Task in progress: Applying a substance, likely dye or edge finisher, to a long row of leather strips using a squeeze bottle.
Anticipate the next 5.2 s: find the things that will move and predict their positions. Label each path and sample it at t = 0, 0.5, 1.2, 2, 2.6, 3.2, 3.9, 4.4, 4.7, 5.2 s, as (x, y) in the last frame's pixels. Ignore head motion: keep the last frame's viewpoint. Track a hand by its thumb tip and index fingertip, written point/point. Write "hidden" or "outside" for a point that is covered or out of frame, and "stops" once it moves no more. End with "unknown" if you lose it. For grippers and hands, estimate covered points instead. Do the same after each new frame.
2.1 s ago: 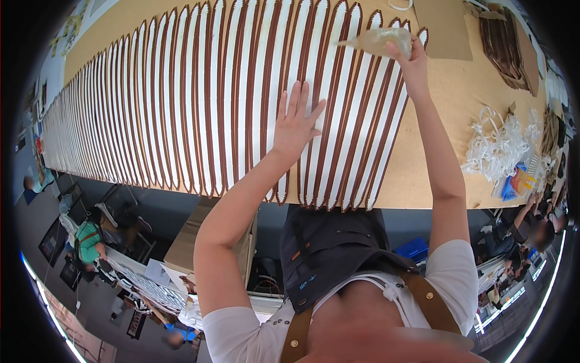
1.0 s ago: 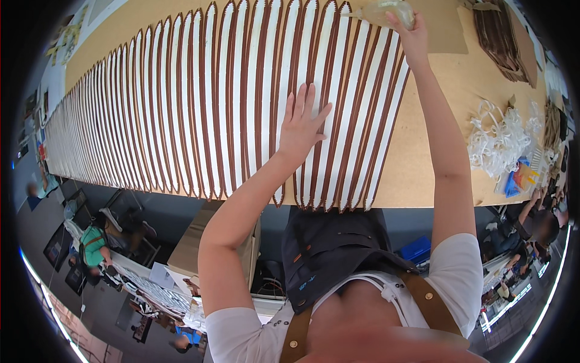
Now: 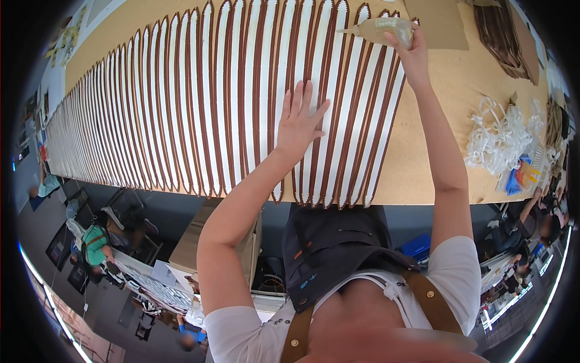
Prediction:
translucent squeeze bottle: (385, 32) (394, 21) (395, 12) (382, 51) (385, 41) (405, 20) (393, 55) (402, 36) (393, 55) (410, 24)
right hand: (386, 33)/(398, 22) (397, 21)/(406, 13) (395, 12)/(407, 7) (383, 50)/(392, 39) (388, 42)/(396, 31) (407, 20)/(418, 18) (394, 54)/(403, 43) (404, 36)/(414, 28) (394, 55)/(402, 42) (412, 24)/(424, 20)

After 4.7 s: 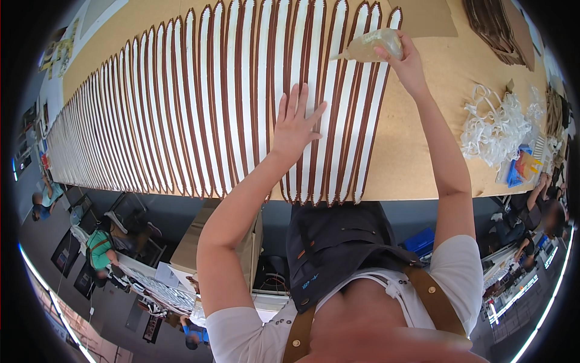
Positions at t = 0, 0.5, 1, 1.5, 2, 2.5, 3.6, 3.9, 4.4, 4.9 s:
translucent squeeze bottle: (375, 46) (393, 13) (385, 36) (392, 27) (403, 41) (403, 16) (403, 30) (396, 43) (412, 24) (404, 33)
left hand: (320, 138)/(329, 102) (320, 138)/(329, 102) (320, 138)/(329, 102) (321, 137)/(328, 103) (325, 137)/(331, 101) (336, 140)/(345, 104) stops
right hand: (375, 47)/(384, 33) (394, 13)/(407, 9) (386, 36)/(398, 25) (394, 30)/(404, 22) (418, 41)/(406, 34) (406, 17)/(414, 13) (404, 30)/(414, 24) (400, 43)/(408, 33) (413, 25)/(423, 20) (406, 33)/(416, 27)

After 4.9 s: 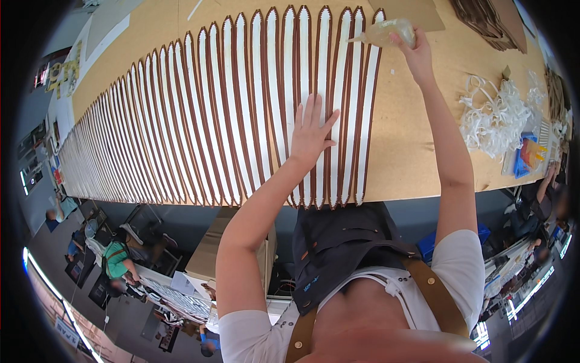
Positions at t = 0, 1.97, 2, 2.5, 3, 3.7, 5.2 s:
translucent squeeze bottle: (390, 34) (398, 26) (397, 28) (393, 59) (397, 37) (396, 32) (403, 35)
right hand: (391, 34)/(400, 26) (399, 26)/(408, 20) (399, 28)/(408, 22) (395, 59)/(401, 47) (398, 38)/(406, 29) (399, 32)/(406, 25) (406, 38)/(414, 30)

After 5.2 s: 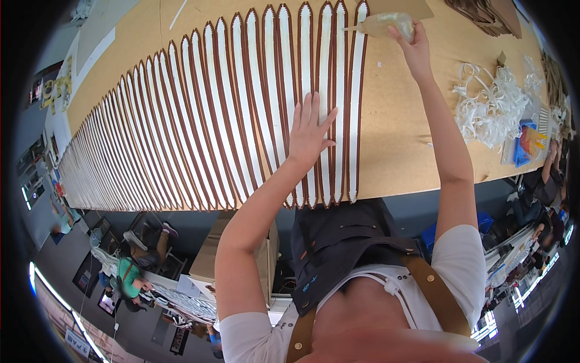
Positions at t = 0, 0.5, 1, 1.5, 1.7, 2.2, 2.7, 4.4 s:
translucent squeeze bottle: (388, 25) (390, 18) (405, 20) (402, 13) (399, 17) (397, 51) (402, 27) (411, 35)
right hand: (390, 28)/(399, 19) (393, 19)/(401, 14) (414, 20)/(409, 15) (403, 12)/(414, 7) (401, 18)/(410, 11) (397, 49)/(403, 38) (404, 28)/(413, 20) (412, 37)/(420, 30)

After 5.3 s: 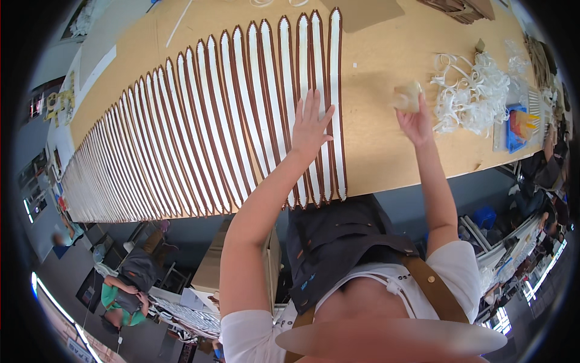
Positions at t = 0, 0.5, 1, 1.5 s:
translucent squeeze bottle: (407, 97) (394, 156) (309, 203) (357, 196)
left hand: (331, 139)/(334, 105) (334, 189)/(329, 185) (262, 258)/(266, 260) (276, 197)/(278, 196)
right hand: (419, 95)/(402, 86) (404, 157)/(389, 149) (317, 200)/(307, 198) (367, 195)/(351, 192)

